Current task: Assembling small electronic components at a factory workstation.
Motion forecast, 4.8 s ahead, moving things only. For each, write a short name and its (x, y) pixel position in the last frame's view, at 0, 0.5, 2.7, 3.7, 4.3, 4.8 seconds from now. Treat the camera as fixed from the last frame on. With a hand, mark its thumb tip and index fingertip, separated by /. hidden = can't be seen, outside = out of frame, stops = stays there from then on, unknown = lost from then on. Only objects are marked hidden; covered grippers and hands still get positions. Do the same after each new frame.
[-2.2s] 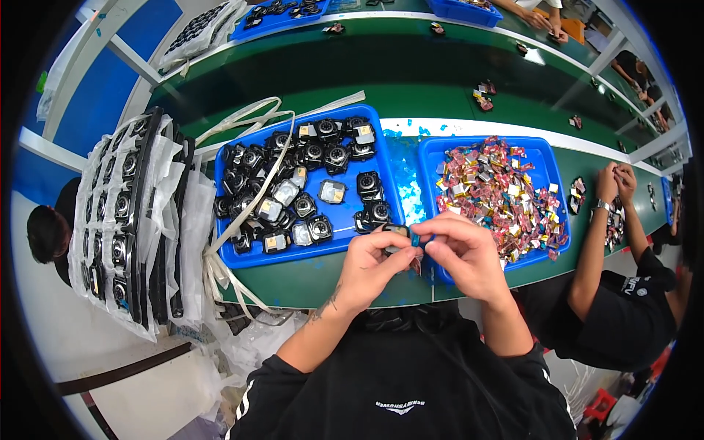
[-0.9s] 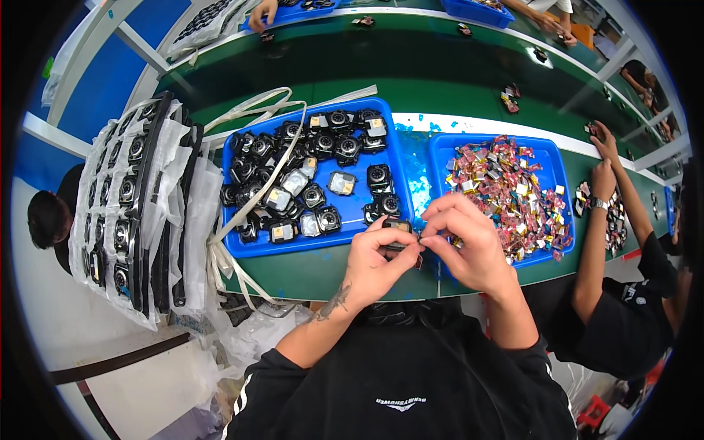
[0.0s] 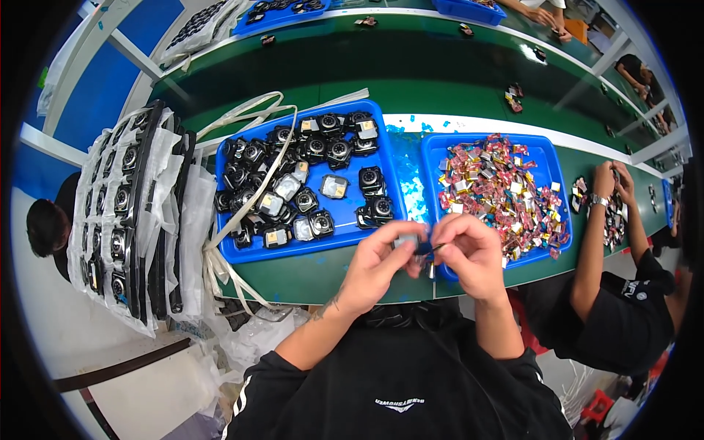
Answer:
black mini camera housing: (408, 242) (395, 231) (412, 250) (411, 250) (356, 233) (442, 93)
red circuit board with battery: (425, 256) (407, 247) (429, 268) (422, 261) (356, 242) (437, 88)
left hand: (415, 252)/(424, 239) (402, 241)/(399, 203) (410, 274)/(414, 263) (414, 270)/(421, 237) (400, 253)/(399, 215) (329, 200)/(336, 176)
right hand: (437, 251)/(436, 241) (419, 240)/(419, 232) (431, 268)/(436, 265) (430, 271)/(444, 248) (448, 235)/(449, 209) (435, 106)/(448, 92)

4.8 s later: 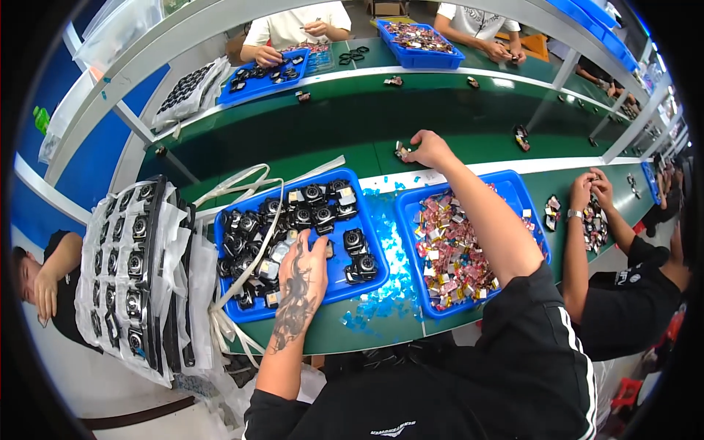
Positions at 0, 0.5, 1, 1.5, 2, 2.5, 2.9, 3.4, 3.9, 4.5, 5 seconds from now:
black mini camera housing: (405, 152) (419, 160) stops
red circuit board with battery: (399, 148) (424, 160) stops
black mini camera housing: (326, 249) (346, 261) (359, 260) (397, 265) (398, 272) (394, 276) (380, 275) (395, 285) (396, 275) stops
red circuit board with battery: hidden (435, 206) (455, 207) (433, 281) (428, 293) (416, 294) (402, 286) (415, 305) (409, 291) (419, 285) (419, 290)
left hand: (318, 260)/(322, 238) (348, 261)/(344, 251) (368, 274)/(378, 260) (419, 287)/(420, 273) (421, 299)/(421, 283) (419, 300)/(414, 295) (407, 295)/(402, 291) (414, 309)/(420, 305) (394, 286)/(387, 251) unknown
right hand: (405, 160)/(415, 144) (443, 217)/(439, 208) (461, 215)/(454, 202) (439, 269)/(435, 267) (427, 281)/(429, 275) (416, 283)/(425, 281) (414, 265)/(411, 252) (420, 295)/(409, 287) (416, 284)/(413, 273) (405, 285)/(404, 278) (403, 288)/(411, 285)

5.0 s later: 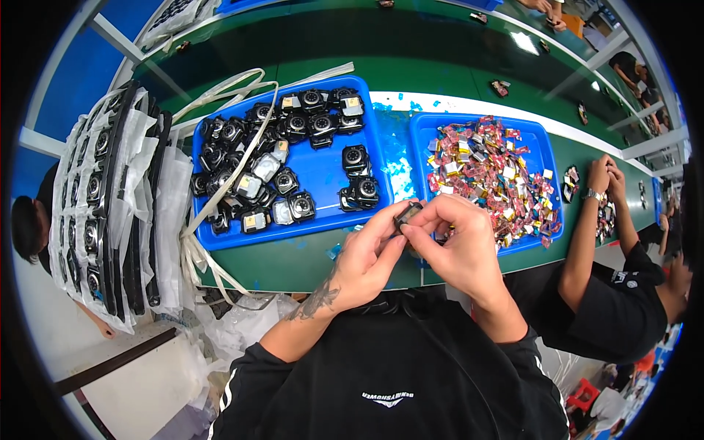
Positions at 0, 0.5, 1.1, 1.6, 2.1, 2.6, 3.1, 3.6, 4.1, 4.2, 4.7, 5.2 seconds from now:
black mini camera housing: (408, 216) (407, 222) (402, 228) (396, 242) (402, 241) (399, 241) (438, 71) (486, 71) stops
red circuit board with battery: (429, 234) (422, 247) (422, 249) (423, 264) (416, 257) (410, 260) (433, 73) (489, 74) stops
black mini camera housing: (354, 157) (354, 157) (354, 157) (354, 157) (354, 157) (354, 157) (343, 157) (333, 158) (360, 192) (358, 194) (409, 181) (390, 201)
red circuit board with battery: hidden hidden hidden hidden hidden hidden hidden hidden hidden hidden (444, 215) (419, 236)
left hand: (401, 241)/(407, 199) (396, 242)/(399, 204) (398, 249)/(417, 230) (399, 265)/(406, 253) (405, 258)/(414, 232) (401, 253)/(404, 220) (344, 179)/(368, 152) (318, 150)/(331, 143) (354, 194)/(356, 167) (355, 197)/(355, 167) (434, 210)/(442, 193) (413, 222)/(417, 221)
right hand: (412, 228)/(421, 226) (403, 229)/(425, 216) (430, 246)/(431, 234) (425, 258)/(423, 252) (420, 250)/(435, 232) (414, 245)/(428, 217) (434, 87)/(441, 76) (468, 102)/(470, 102) (462, 133)/(464, 127) (467, 131)/(469, 126) (452, 220)/(456, 211) (423, 237)/(429, 231)

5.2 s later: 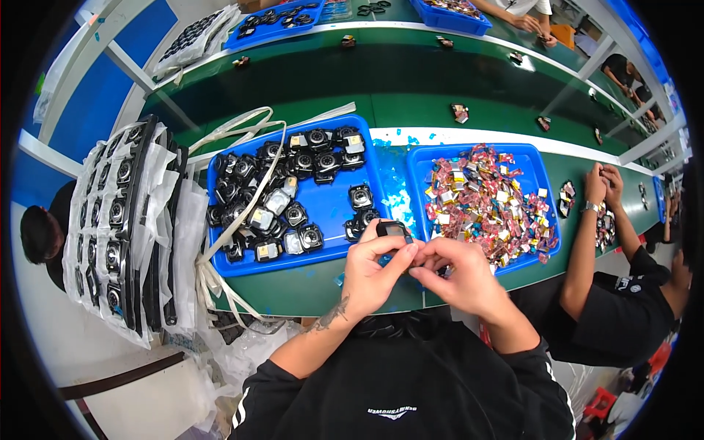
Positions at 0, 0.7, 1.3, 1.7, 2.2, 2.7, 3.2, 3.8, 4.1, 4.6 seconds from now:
black mini camera housing: (391, 231) (387, 240) (389, 245) (390, 237) (398, 241) (394, 250) (379, 241) (384, 265) (387, 266) (397, 267)
red circuit board with battery: (418, 262) (402, 253) (407, 258) (416, 272) (410, 271) (403, 279) (398, 260) (401, 286) (405, 280) (406, 280)
left hand: (412, 249)/(416, 248) (406, 260)/(409, 251) (399, 265)/(410, 261) (393, 251)/(389, 212) (399, 261)/(400, 223) (395, 267)/(398, 230) (387, 259)/(383, 221) (393, 284)/(399, 271) (398, 284)/(400, 275) (399, 280)/(407, 254)
right hand: (422, 262)/(426, 256) (407, 250)/(414, 243) (414, 256)/(406, 243) (421, 254)/(415, 243) (406, 253)/(408, 248) (403, 255)/(423, 255) (412, 266)/(416, 250) (419, 278)/(423, 272) (413, 281)/(424, 267) (411, 272)/(424, 251)

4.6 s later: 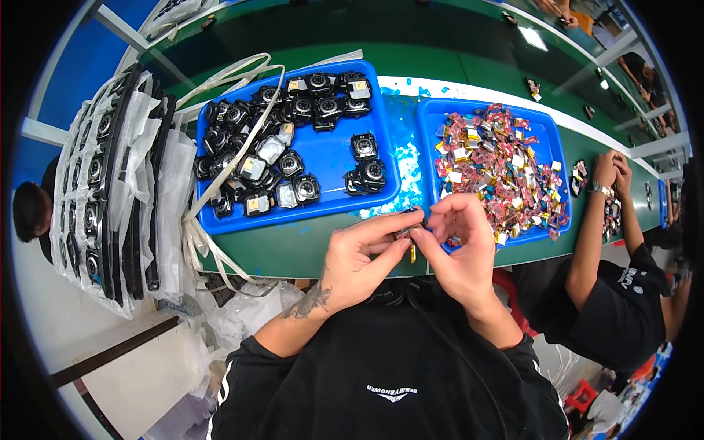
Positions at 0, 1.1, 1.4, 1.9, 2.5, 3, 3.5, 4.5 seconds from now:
black mini camera housing: (409, 223) (496, 40) stops
red circuit board with battery: (414, 241) (513, 67) stops
black mini camera housing: (364, 145) (339, 136) (333, 134) (376, 179) (437, 172) (414, 191) (400, 216) (371, 210)
red circuit board with battery: hidden hidden hidden (491, 137) (467, 188) (449, 215) (434, 241) (405, 232)
left hand: (403, 241)/(413, 213) (342, 160)/(343, 138) (331, 137)/(337, 117) (375, 192)/(383, 164) (459, 201)/(462, 180) (438, 217)/(439, 208) (428, 245)/(425, 232) (403, 228)/(399, 222)
right hand: (416, 233)/(433, 210) (470, 67)/(477, 60) (486, 119)/(485, 117) (496, 147)/(497, 141) (464, 197)/(484, 165) (454, 207)/(458, 205) (438, 224)/(436, 233) (438, 190)/(437, 178)

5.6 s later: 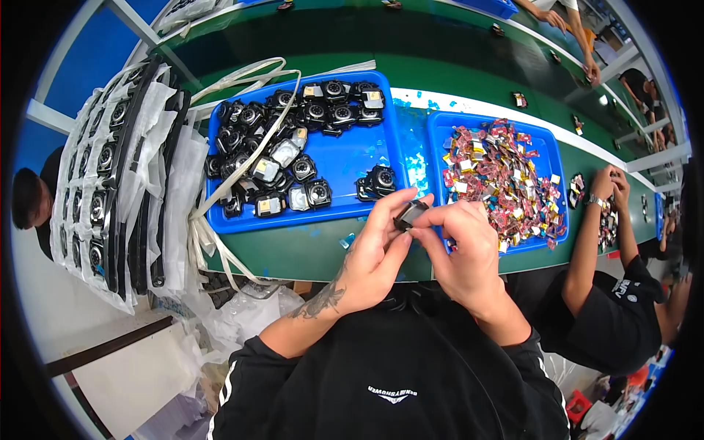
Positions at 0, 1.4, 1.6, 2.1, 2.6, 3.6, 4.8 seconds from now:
black mini camera housing: (410, 214) (402, 207) (407, 212) (409, 240) (410, 240) (409, 234) (485, 69)
red circuit board with battery: (431, 231) (419, 227) (422, 236) (427, 267) (426, 253) (413, 256) (480, 58)
black mini camera housing: (382, 177) (382, 177) (382, 177) (382, 177) (382, 177) (382, 177) (372, 200)
left hand: (410, 235)/(414, 189) (401, 232)/(408, 192) (403, 240)/(421, 221) (410, 265)/(413, 259) (412, 257)/(421, 241) (410, 251)/(407, 204) (374, 205)/(385, 181)
right hand: (423, 231)/(424, 222) (425, 243)/(431, 228) (432, 243)/(437, 234) (430, 259)/(435, 253) (427, 255)/(444, 234) (414, 246)/(428, 223) (405, 217)/(406, 188)

